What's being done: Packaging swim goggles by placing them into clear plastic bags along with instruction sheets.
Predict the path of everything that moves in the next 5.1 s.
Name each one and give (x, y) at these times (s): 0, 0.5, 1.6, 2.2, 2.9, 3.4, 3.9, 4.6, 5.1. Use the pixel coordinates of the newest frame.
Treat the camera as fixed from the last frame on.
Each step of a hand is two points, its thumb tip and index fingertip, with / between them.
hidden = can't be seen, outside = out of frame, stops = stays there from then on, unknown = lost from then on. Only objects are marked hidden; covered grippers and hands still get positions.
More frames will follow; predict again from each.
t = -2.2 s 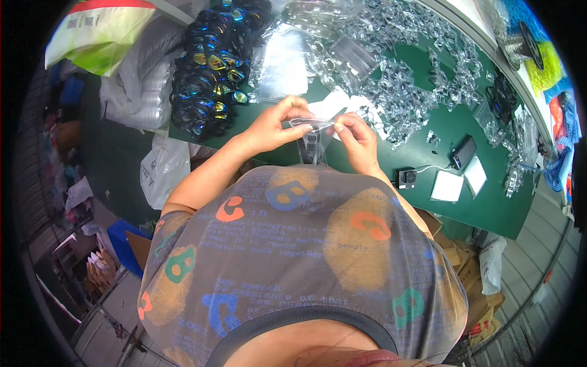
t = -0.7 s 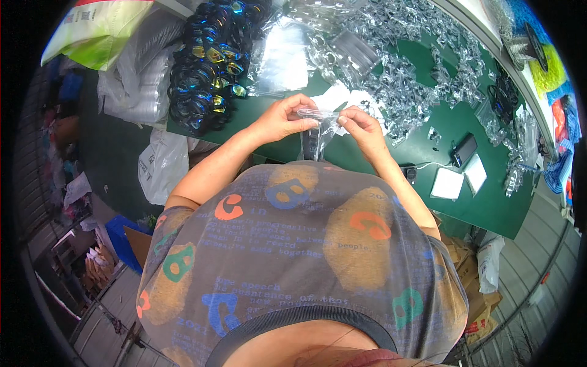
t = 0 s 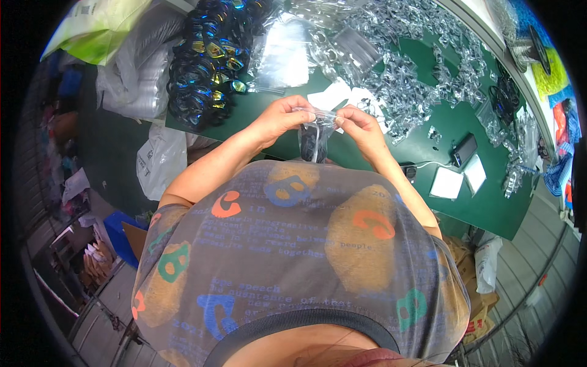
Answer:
left hand: (312, 115)/(313, 113) (312, 117)/(315, 113) (315, 117)/(317, 113) (309, 105)/(311, 117) (316, 120)/(319, 113) (316, 120)/(314, 112) (319, 122)/(316, 114) (323, 125)/(315, 100) (311, 117)/(304, 98)
right hand: (337, 122)/(335, 122) (334, 121)/(331, 119) (327, 116)/(326, 116) (323, 119)/(317, 116) (329, 117)/(327, 115) (327, 116)/(327, 114) (324, 114)/(321, 112) (316, 115)/(314, 114) (319, 111)/(318, 98)

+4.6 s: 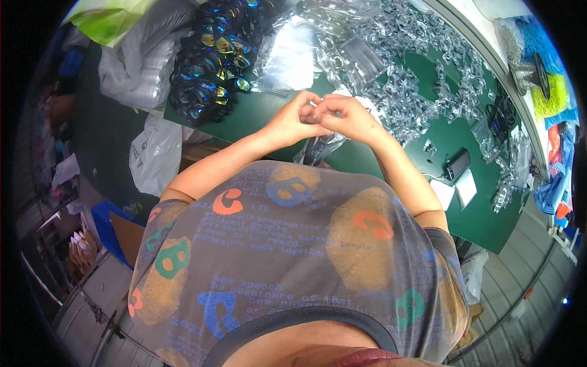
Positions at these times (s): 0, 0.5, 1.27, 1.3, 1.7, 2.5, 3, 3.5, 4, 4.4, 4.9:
clear plastic bag packed with dark goggles: (321, 147) (315, 137) (303, 155) (300, 158) (240, 189) hidden hidden hidden hidden hidden hidden
left hand: (327, 131)/(320, 105) (315, 122)/(310, 102) (285, 145)/(291, 142) (282, 147)/(287, 145) (227, 181)/(226, 180) (177, 119)/(178, 115) (194, 90)/(197, 84) (186, 95)/(188, 89) (187, 98)/(187, 92) (196, 92)/(197, 82) (192, 88)/(196, 81)
right hand: (320, 120)/(318, 119) (324, 117)/(323, 104) (312, 166)/(314, 157) (310, 170)/(312, 160) (256, 206)/(253, 194) (413, 241)/(413, 242) (421, 163)/(421, 157) (384, 132)/(385, 126) (356, 136)/(356, 127) (303, 137)/(304, 129) (283, 148)/(283, 140)

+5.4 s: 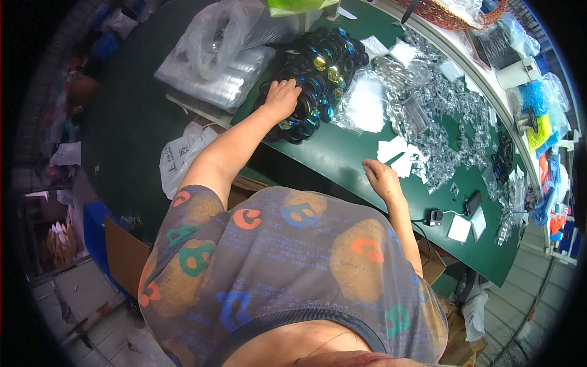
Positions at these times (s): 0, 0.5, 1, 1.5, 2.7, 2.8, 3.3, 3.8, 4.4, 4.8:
black swim goggles with mirrored lenses: (285, 97) (284, 118) (330, 158) (343, 149) (375, 132) (379, 139) (356, 155) (370, 153) (374, 149) (371, 148)
clear plastic goggle insert: hidden hidden hidden (401, 124) (375, 151) (374, 156) (347, 164) (362, 166) (369, 161) (365, 160)
left hand: (294, 99)/(296, 96) (276, 115)/(280, 108) (333, 158)/(339, 160) (346, 146)/(350, 147) (377, 136)/(378, 135) (378, 141)/(379, 143) (353, 153)/(352, 150) (370, 155)/(370, 157) (373, 147)/(375, 154) (371, 149)/(374, 150)
right hand: (368, 170)/(366, 164) (347, 168)/(352, 149) (365, 151)/(360, 146) (402, 116)/(405, 117) (382, 147)/(386, 147) (393, 142)/(395, 137) (398, 161)/(397, 159) (418, 155)/(419, 151) (391, 150)/(384, 146) (405, 158)/(407, 159)

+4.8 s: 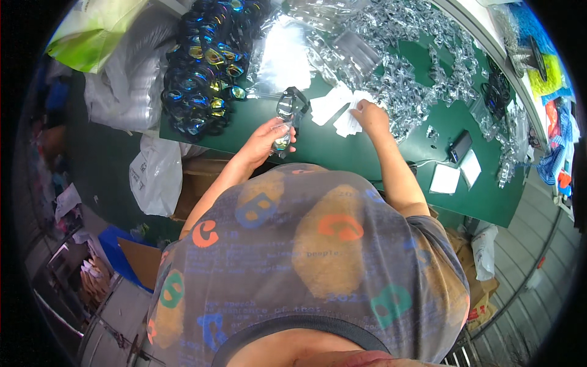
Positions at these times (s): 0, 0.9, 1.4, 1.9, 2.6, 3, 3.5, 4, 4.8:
black swim goggles with mirrored lenses: (287, 123) (282, 120) (293, 114) (292, 113) (293, 103) (296, 107) (294, 116) (276, 142) (290, 127)
white instruction sheet: hidden (332, 100) (296, 112) (286, 111) (287, 112) (289, 116) (288, 119) (266, 136) hidden
left hand: (285, 126)/(293, 122) (280, 122)/(288, 117) (288, 110)/(299, 109) (286, 115)/(300, 108) (292, 119)/(297, 115) (289, 117)/(300, 121) (294, 125)/(298, 128) (270, 114)/(293, 135) (271, 127)/(280, 117)
right hand: (353, 110)/(358, 109) (340, 94)/(338, 90) (298, 108)/(298, 112) (318, 92)/(301, 92) (303, 69)/(305, 59) (310, 71)/(306, 65) (307, 85)/(305, 74) (305, 128)/(285, 121) (297, 148)/(289, 127)

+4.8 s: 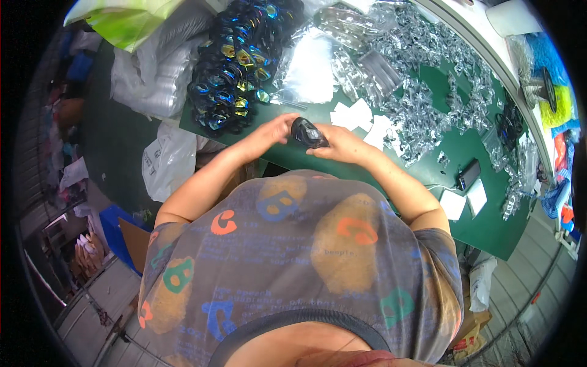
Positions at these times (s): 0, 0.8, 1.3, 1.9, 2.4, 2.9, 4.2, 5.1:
black swim goggles with mirrored lenses: (309, 135) (330, 138) (337, 128) (329, 129) (328, 121) (328, 115) (334, 110) (321, 121)
clear plastic bag: hidden (292, 86) (299, 116) (301, 119) (304, 119) (308, 121) (317, 120) (299, 124)
left hand: (291, 132)/(301, 124) (290, 121)/(290, 106) (292, 120)/(291, 120) (286, 105)/(289, 101) (299, 113)/(300, 113) (308, 126)/(304, 124) (306, 122)/(303, 118) (293, 113)/(300, 102)
right hand: (313, 156)/(308, 135) (325, 143)/(325, 141) (331, 131)/(331, 132) (324, 133)/(324, 134) (324, 126)/(322, 124) (316, 126)/(320, 116) (324, 120)/(328, 109) (312, 141)/(327, 114)

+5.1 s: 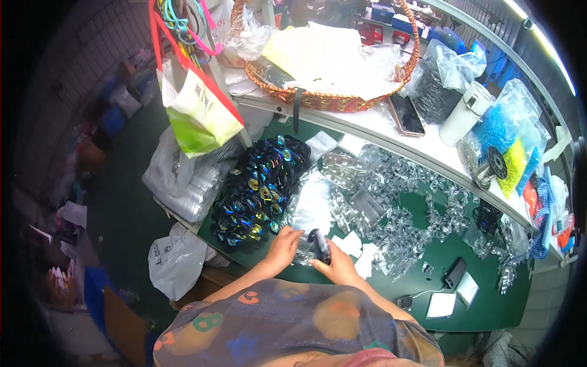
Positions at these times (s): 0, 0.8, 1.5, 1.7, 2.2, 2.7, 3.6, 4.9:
black swim goggles with mirrored lenses: (320, 247) (322, 255) (321, 241) (313, 235) (315, 239) (319, 254) (309, 255) (304, 256)
clear plastic bag: (303, 250) (311, 251) (309, 242) (304, 241) (312, 242) (315, 256) (305, 249) (300, 251)
left hand: (299, 240)/(304, 233) (311, 251)/(311, 249) (309, 236)/(308, 233) (305, 238)/(302, 232) (308, 246)/(310, 244) (311, 259)/(311, 256) (304, 239)/(313, 243) (300, 260)/(301, 257)
right hand: (313, 262)/(325, 242) (323, 248)/(317, 258) (322, 245)/(313, 238) (308, 251)/(313, 237) (315, 253)/(324, 237) (319, 259)/(315, 256) (316, 269)/(317, 251) (312, 264)/(310, 257)

